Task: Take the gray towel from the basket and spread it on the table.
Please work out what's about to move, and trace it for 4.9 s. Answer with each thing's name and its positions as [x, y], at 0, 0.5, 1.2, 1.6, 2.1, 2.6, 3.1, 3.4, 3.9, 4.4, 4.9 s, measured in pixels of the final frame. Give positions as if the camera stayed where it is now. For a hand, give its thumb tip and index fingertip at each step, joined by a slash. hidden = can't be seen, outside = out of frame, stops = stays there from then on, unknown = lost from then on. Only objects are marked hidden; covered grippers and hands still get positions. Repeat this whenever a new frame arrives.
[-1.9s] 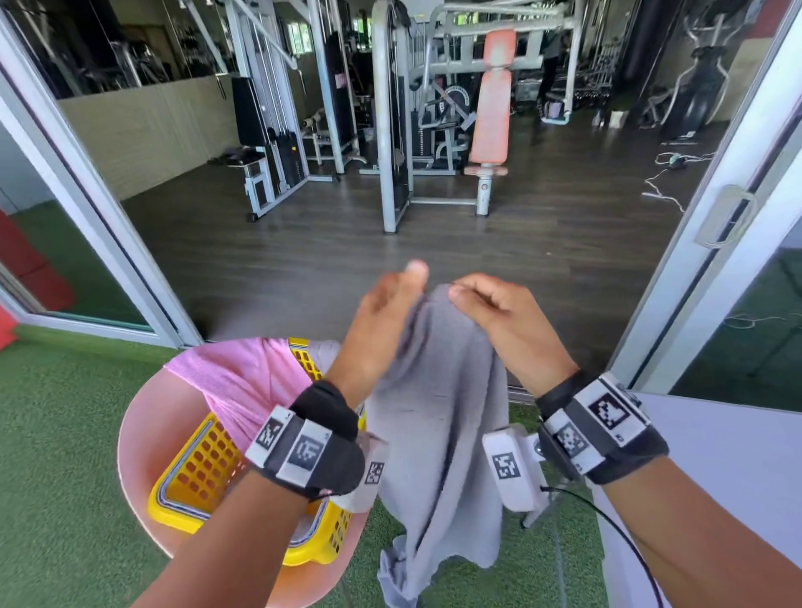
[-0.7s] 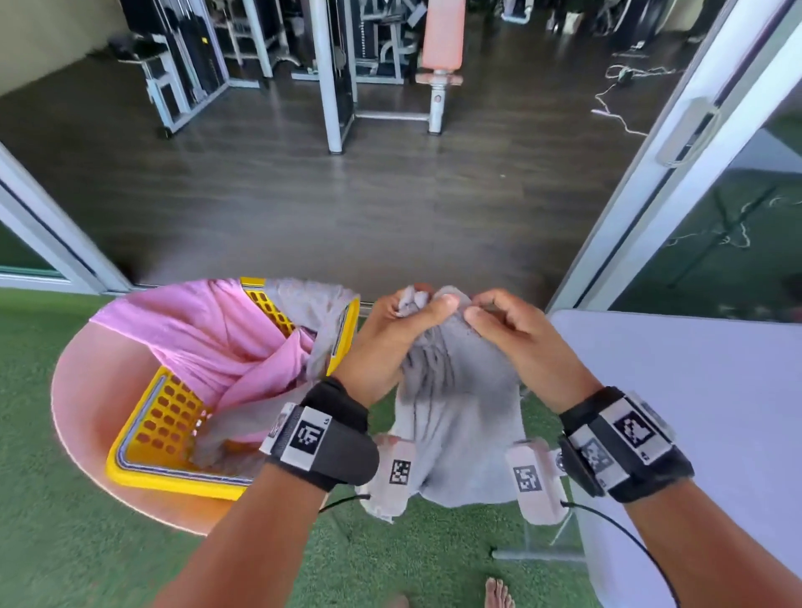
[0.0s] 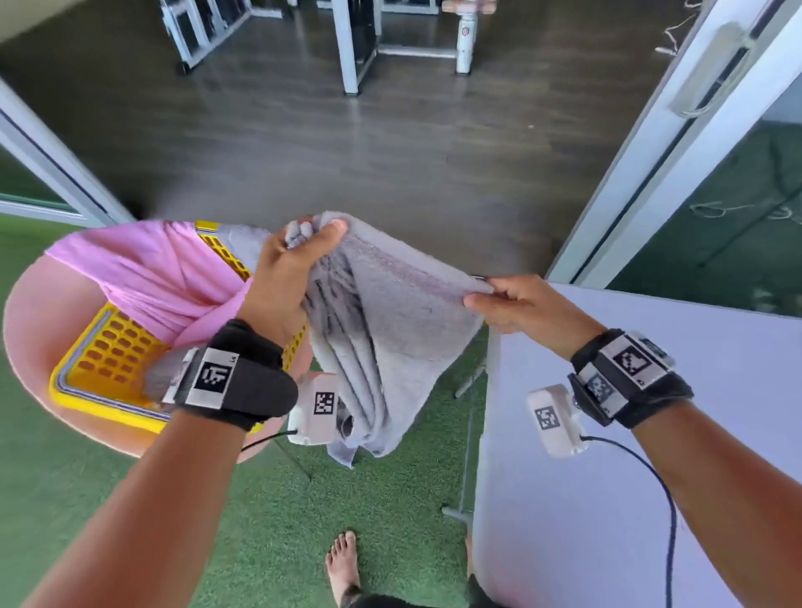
gray towel: [382, 323] [373, 325] [533, 402] [677, 423] [649, 422] [776, 446] outside outside outside outside outside
left hand: [352, 230]/[332, 240] [361, 292]/[357, 304] [588, 480]/[592, 520] outside/[791, 515] [729, 607]/[714, 501] outside outside outside outside outside outside
right hand: [466, 302]/[491, 321] [435, 219]/[426, 222] [621, 295]/[622, 310] [766, 349]/[776, 321] [695, 422]/[694, 379] outside outside outside outside outside outside

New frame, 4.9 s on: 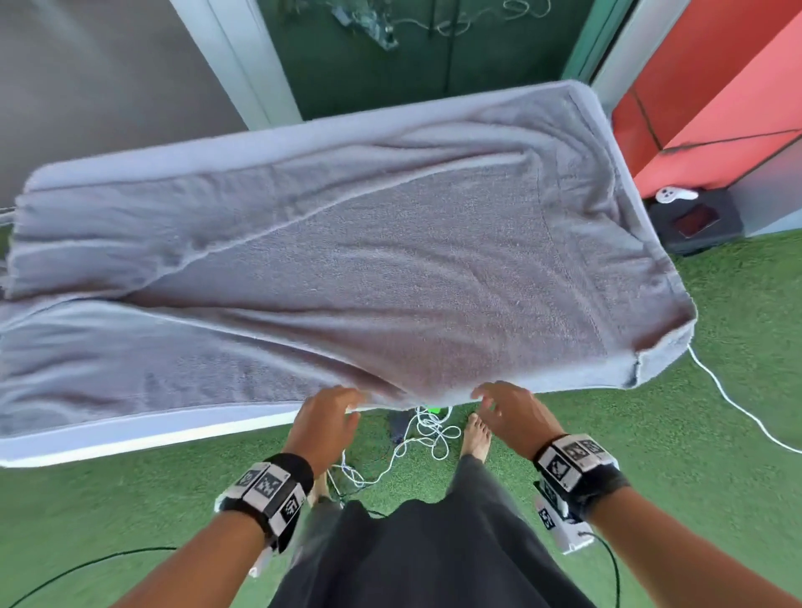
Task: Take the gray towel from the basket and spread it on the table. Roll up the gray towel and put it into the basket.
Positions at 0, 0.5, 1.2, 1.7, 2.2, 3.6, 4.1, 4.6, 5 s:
gray towel: [357, 276] [299, 279] [278, 307] [206, 301] [212, 301] [239, 304] stops
left hand: [357, 412]/[367, 396] [224, 406]/[234, 385] [210, 461]/[220, 458] outside outside unknown
right hand: [482, 405]/[472, 396] [316, 408]/[308, 391] [303, 443]/[303, 443] [92, 444]/[86, 430] [102, 438]/[98, 434] unknown

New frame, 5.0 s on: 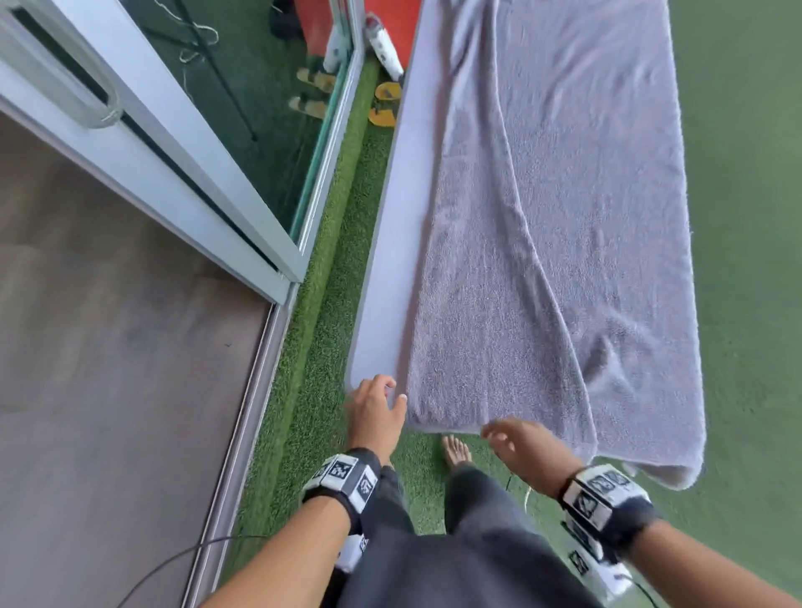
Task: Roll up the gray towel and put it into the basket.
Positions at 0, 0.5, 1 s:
left hand: [403, 395]/[397, 387] [427, 394]/[428, 398] [403, 375]/[409, 388]
right hand: [489, 441]/[476, 441] [423, 351]/[420, 347] [431, 362]/[419, 341]

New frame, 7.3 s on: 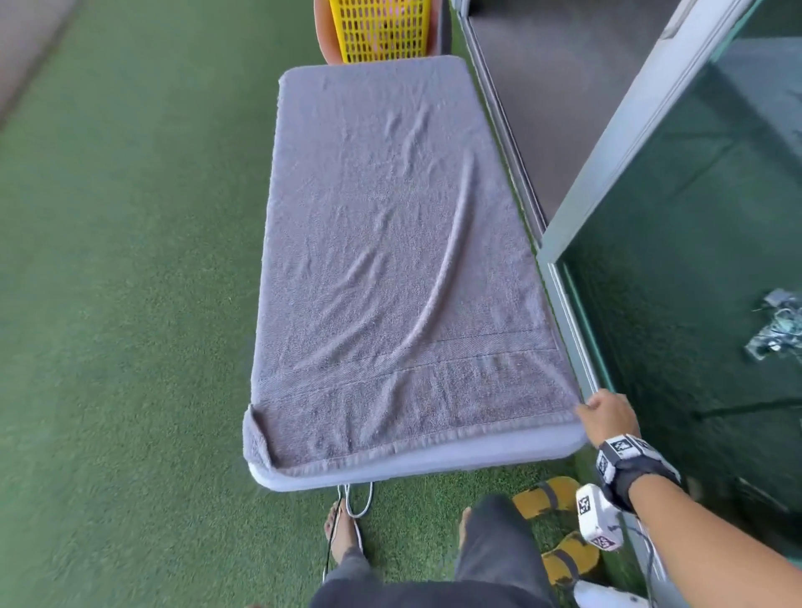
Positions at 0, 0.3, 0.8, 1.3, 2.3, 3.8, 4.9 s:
gray towel: [399, 244] [403, 251] [408, 257] [408, 260] [409, 258] [406, 252] [407, 251]
right hand: [580, 409]/[586, 418] [565, 405]/[577, 402] [604, 436]/[611, 421] [558, 450]/[551, 433] [594, 426]/[587, 425] [562, 446]/[556, 430] [561, 446]/[546, 424]

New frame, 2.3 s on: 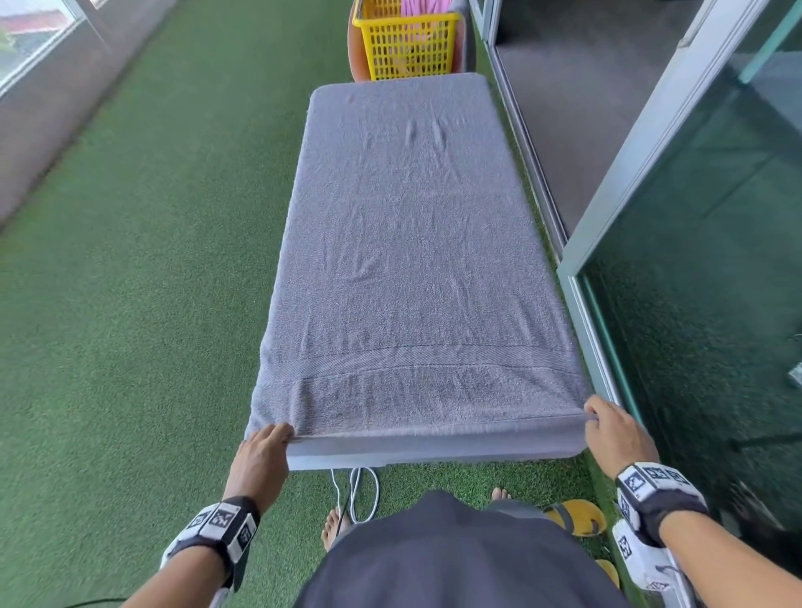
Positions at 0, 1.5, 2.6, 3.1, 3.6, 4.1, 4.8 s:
left hand: [278, 448]/[290, 446] [293, 459]/[292, 435] [291, 448]/[292, 431] [291, 430]/[288, 419] [290, 431]/[301, 427] [293, 445]/[303, 417] [291, 417]/[303, 405]
right hand: [599, 421]/[591, 420] [567, 445]/[560, 426] [566, 444]/[550, 420] [575, 415]/[567, 410] [573, 415]/[561, 403] [563, 437]/[550, 416] [566, 409]/[553, 400]

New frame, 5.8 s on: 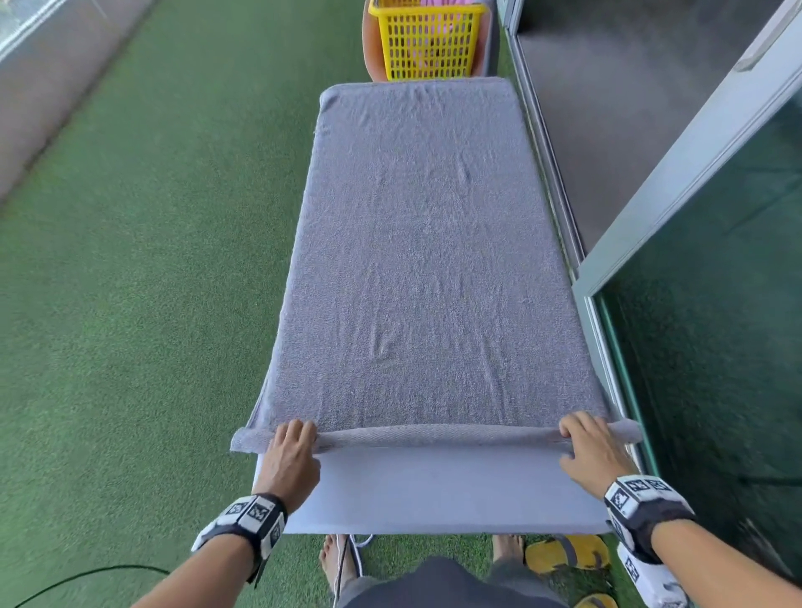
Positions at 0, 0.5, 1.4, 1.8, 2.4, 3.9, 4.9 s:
gray towel: [431, 261] [429, 248] [431, 268] [434, 297] [438, 312] [434, 297] [431, 277]
left hand: [302, 466]/[312, 447] [304, 432]/[313, 427] [296, 479]/[311, 460] [295, 521]/[304, 511] [314, 520]/[311, 518] [306, 498]/[315, 502] [312, 469]/[319, 469]
right hand: [573, 460]/[568, 444] [575, 426]/[562, 417] [580, 470]/[565, 448] [583, 529]/[577, 509] [592, 502]/[575, 491] [587, 498]/[574, 484] [573, 466]/[561, 452]

